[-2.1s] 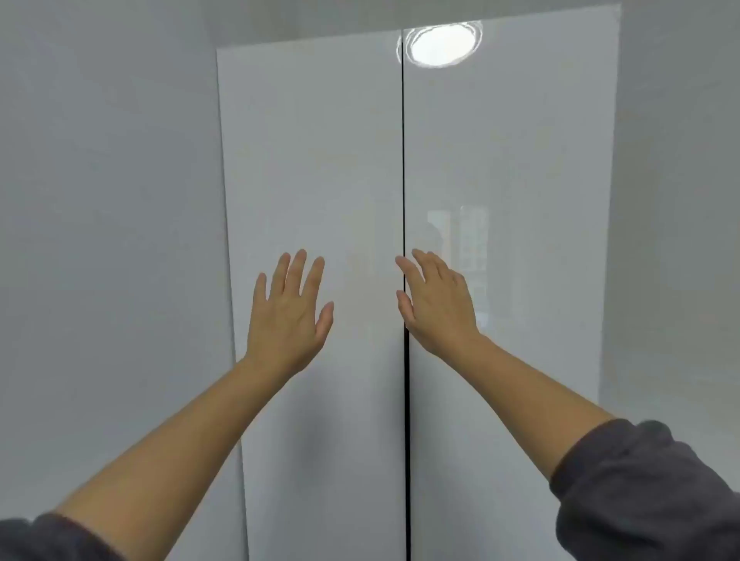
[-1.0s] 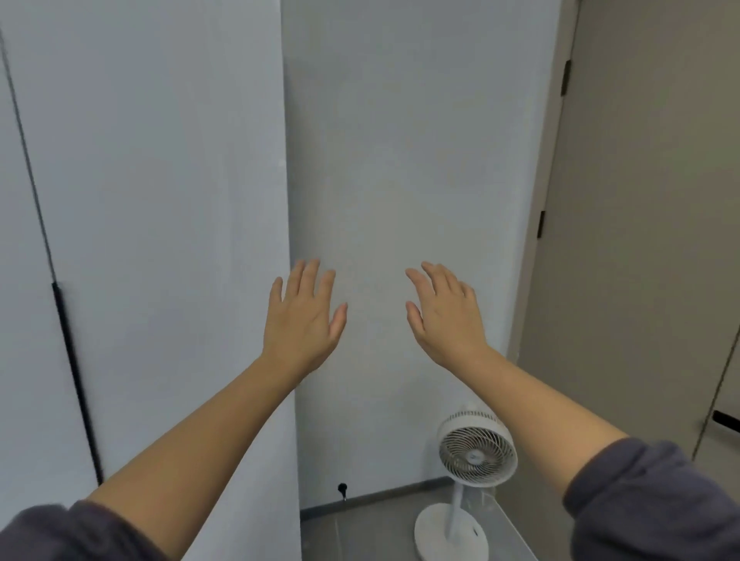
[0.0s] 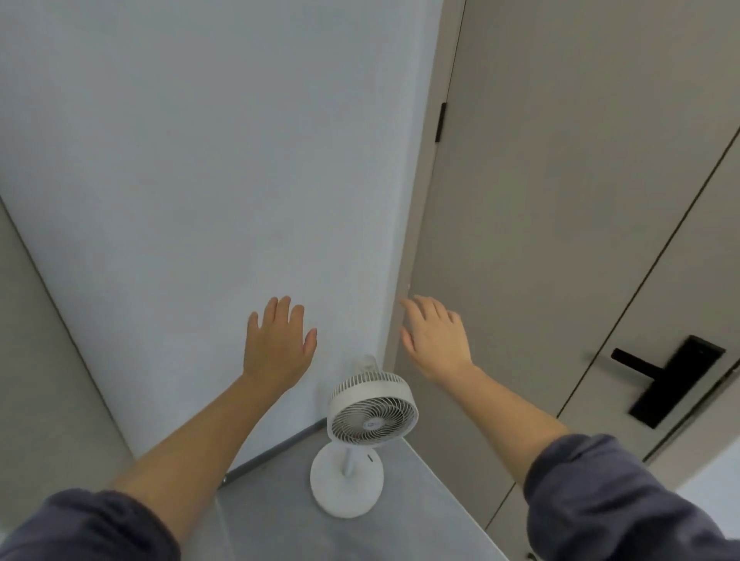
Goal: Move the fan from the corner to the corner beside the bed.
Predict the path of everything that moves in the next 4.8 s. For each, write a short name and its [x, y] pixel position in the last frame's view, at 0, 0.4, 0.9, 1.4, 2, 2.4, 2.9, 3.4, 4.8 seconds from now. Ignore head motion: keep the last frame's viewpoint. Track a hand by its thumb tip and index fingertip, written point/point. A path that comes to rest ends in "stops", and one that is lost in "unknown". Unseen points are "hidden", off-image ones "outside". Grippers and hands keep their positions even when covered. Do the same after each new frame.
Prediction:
white pedestal fan: [371, 411] [371, 411] [371, 411] [371, 411] [374, 422] [374, 432] [383, 437] [391, 440] outside
left hand: [308, 336]/[293, 323] [327, 332]/[314, 315] [356, 326]/[341, 320] [351, 352]/[340, 354] [346, 359]/[353, 376] [346, 369]/[361, 380] [349, 375]/[367, 389] [336, 389]/[360, 399] unknown
right hand: [405, 326]/[405, 302] [397, 342]/[395, 324] [402, 334]/[399, 323] [388, 359]/[388, 356] [378, 363]/[375, 383] [376, 369]/[365, 387] [377, 373]/[366, 390] [362, 377]/[360, 398] outside

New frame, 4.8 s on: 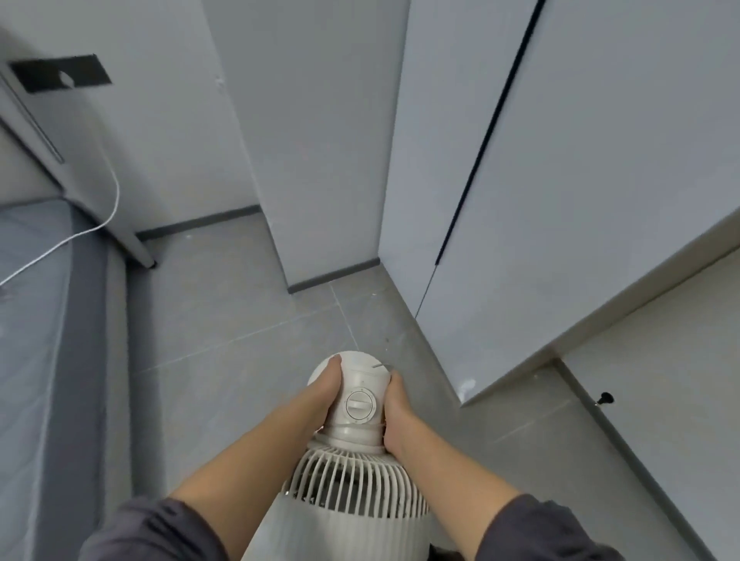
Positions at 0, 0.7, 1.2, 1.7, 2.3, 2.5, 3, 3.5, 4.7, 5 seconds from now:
white pedestal fan: [353, 468] [204, 320] [119, 262] [112, 213] [131, 166] [135, 160] [146, 156] [160, 156] [173, 147] [161, 139]
left hand: [340, 358]/[354, 385] [148, 248]/[184, 273] [96, 209]/[115, 216] [94, 169]/[113, 179] [118, 126]/[139, 144] [130, 123]/[146, 143] [155, 127]/[164, 142] [170, 130]/[180, 143] [183, 124]/[192, 145] [171, 119]/[171, 121]
right hand: [384, 366]/[358, 387] [193, 242]/[180, 271] [131, 201]/[118, 223] [121, 162]/[114, 182] [154, 131]/[143, 151] [162, 128]/[149, 147] [180, 131]/[167, 146] [194, 133]/[182, 147] [204, 124]/[195, 130] [200, 130]/[199, 130]

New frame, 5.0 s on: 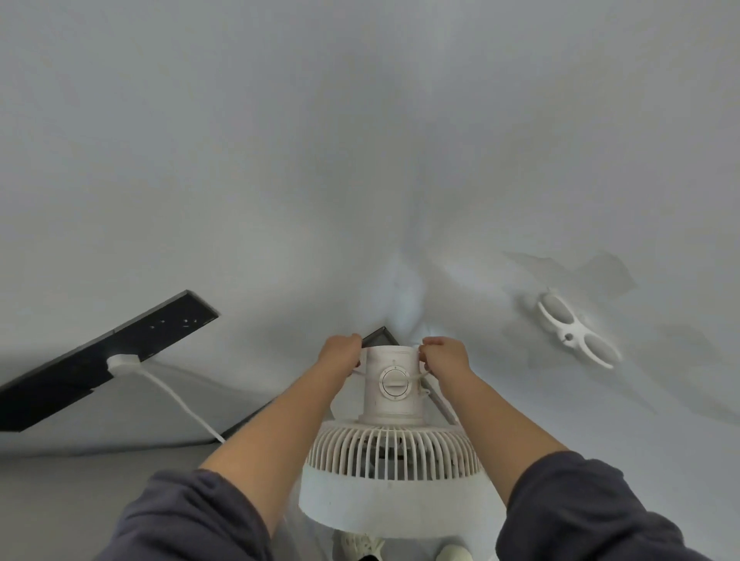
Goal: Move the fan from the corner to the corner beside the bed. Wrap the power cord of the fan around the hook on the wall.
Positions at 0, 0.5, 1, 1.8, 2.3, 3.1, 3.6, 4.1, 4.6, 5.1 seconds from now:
fan's power cord with plug: [425, 372] [439, 366] [435, 343] [558, 407] [669, 450] outside outside outside outside [656, 453]
left hand: [355, 343]/[361, 352] [346, 353]/[370, 349] [406, 345]/[394, 346] [466, 381]/[438, 393] [502, 430]/[457, 426] [600, 500]/[545, 499] [563, 515]/[576, 512] [591, 396]/[587, 364] [580, 381]/[584, 404] [628, 434]/[606, 441]
right hand: [420, 354]/[413, 350] [473, 373]/[450, 356] [455, 348]/[457, 350] [602, 410]/[572, 406] outside outside outside outside outside [709, 487]/[679, 450]

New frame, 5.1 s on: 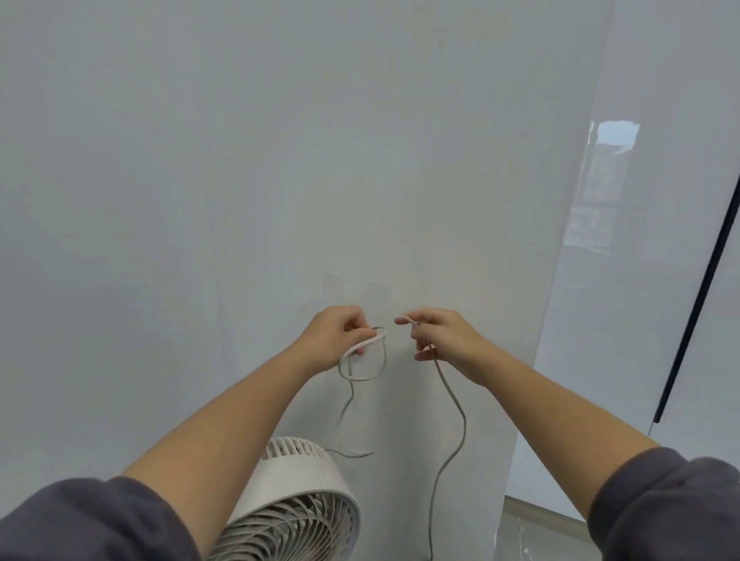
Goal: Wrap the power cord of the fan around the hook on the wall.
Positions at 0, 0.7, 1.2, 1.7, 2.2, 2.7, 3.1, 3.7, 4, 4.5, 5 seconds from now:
fan's power cord with plug: [387, 332] [393, 350] [395, 327] [398, 286] [398, 284] [402, 285] [377, 303] [393, 338] [362, 307] [382, 330] [384, 361]
left hand: [371, 332]/[363, 340] [377, 323]/[373, 333] [353, 323]/[342, 338] [348, 272]/[358, 281] [311, 312]/[311, 328] [312, 325]/[314, 339] [325, 307]/[332, 319] [307, 337]/[317, 339] [302, 325]/[298, 332] [316, 352]/[314, 354] [325, 362]/[328, 357]
right hand: [416, 333]/[395, 326] [397, 342]/[394, 353] [432, 340]/[423, 338] [414, 321]/[412, 331] [418, 298]/[428, 304] [417, 274]/[416, 296] [384, 310]/[378, 322] [360, 292]/[356, 305] [375, 304]/[387, 326] [394, 327]/[400, 352] [393, 370]/[391, 394]

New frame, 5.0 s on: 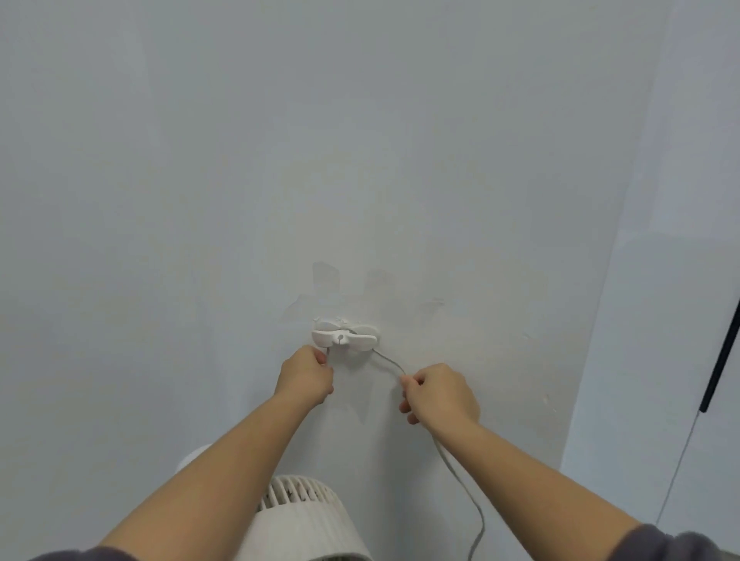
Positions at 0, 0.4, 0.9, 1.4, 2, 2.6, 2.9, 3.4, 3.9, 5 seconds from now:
fan's power cord with plug: [393, 364] [368, 388] [353, 395] [329, 359] [309, 334] [306, 347] [316, 327] [341, 337] [351, 334] [336, 364]
left hand: [323, 368]/[326, 363] [339, 375]/[341, 367] [346, 377]/[355, 383] [312, 364]/[312, 381] [300, 324]/[304, 331] [272, 325]/[298, 341] [282, 319]/[292, 350] [330, 330]/[324, 356] [363, 375]/[372, 372] [308, 386]/[304, 391]
right hand: [405, 375]/[404, 405] [365, 412]/[370, 433] [372, 422]/[367, 428] [357, 345]/[339, 325] [356, 342]/[321, 324] [311, 321]/[335, 321] [345, 298]/[344, 299] [356, 315]/[358, 324] [376, 336]/[366, 315] [371, 344]/[345, 317]

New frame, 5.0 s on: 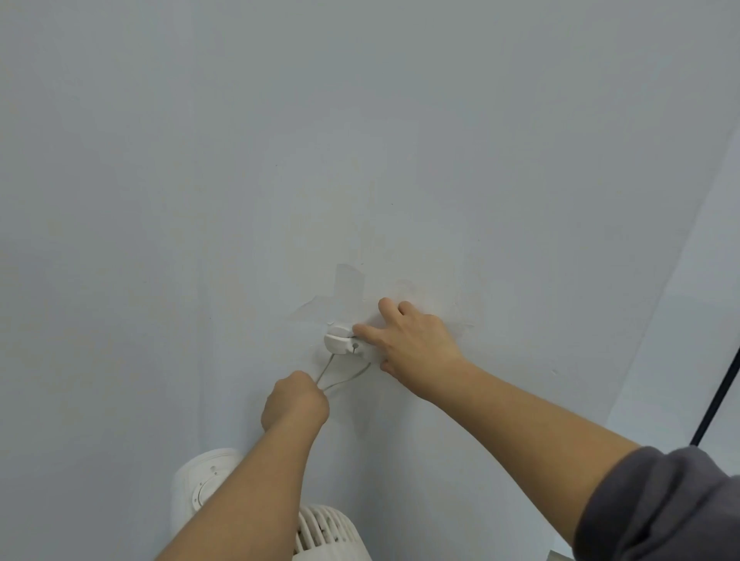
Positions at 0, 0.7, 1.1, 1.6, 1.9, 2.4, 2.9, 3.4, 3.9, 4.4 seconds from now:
fan's power cord with plug: [345, 372] [323, 348] [326, 337] [318, 343] [320, 338] [339, 341] [353, 351] [346, 352] [361, 349] [361, 355]
left hand: [310, 393]/[305, 397] [302, 337]/[307, 347] [307, 327]/[313, 336] [274, 339]/[302, 360] [272, 344]/[292, 369] [311, 331]/[307, 365] [335, 341]/[319, 376] [384, 383]/[389, 395] [388, 382]/[382, 406] [366, 391]/[357, 414]
right hand: [387, 357]/[363, 325] [374, 350]/[336, 332] [358, 345]/[340, 331] [323, 334]/[347, 330] [333, 315]/[350, 324] [364, 334]/[359, 315] [369, 333]/[360, 335] [378, 335]/[362, 336] [380, 328]/[370, 330] [381, 330]/[367, 325]

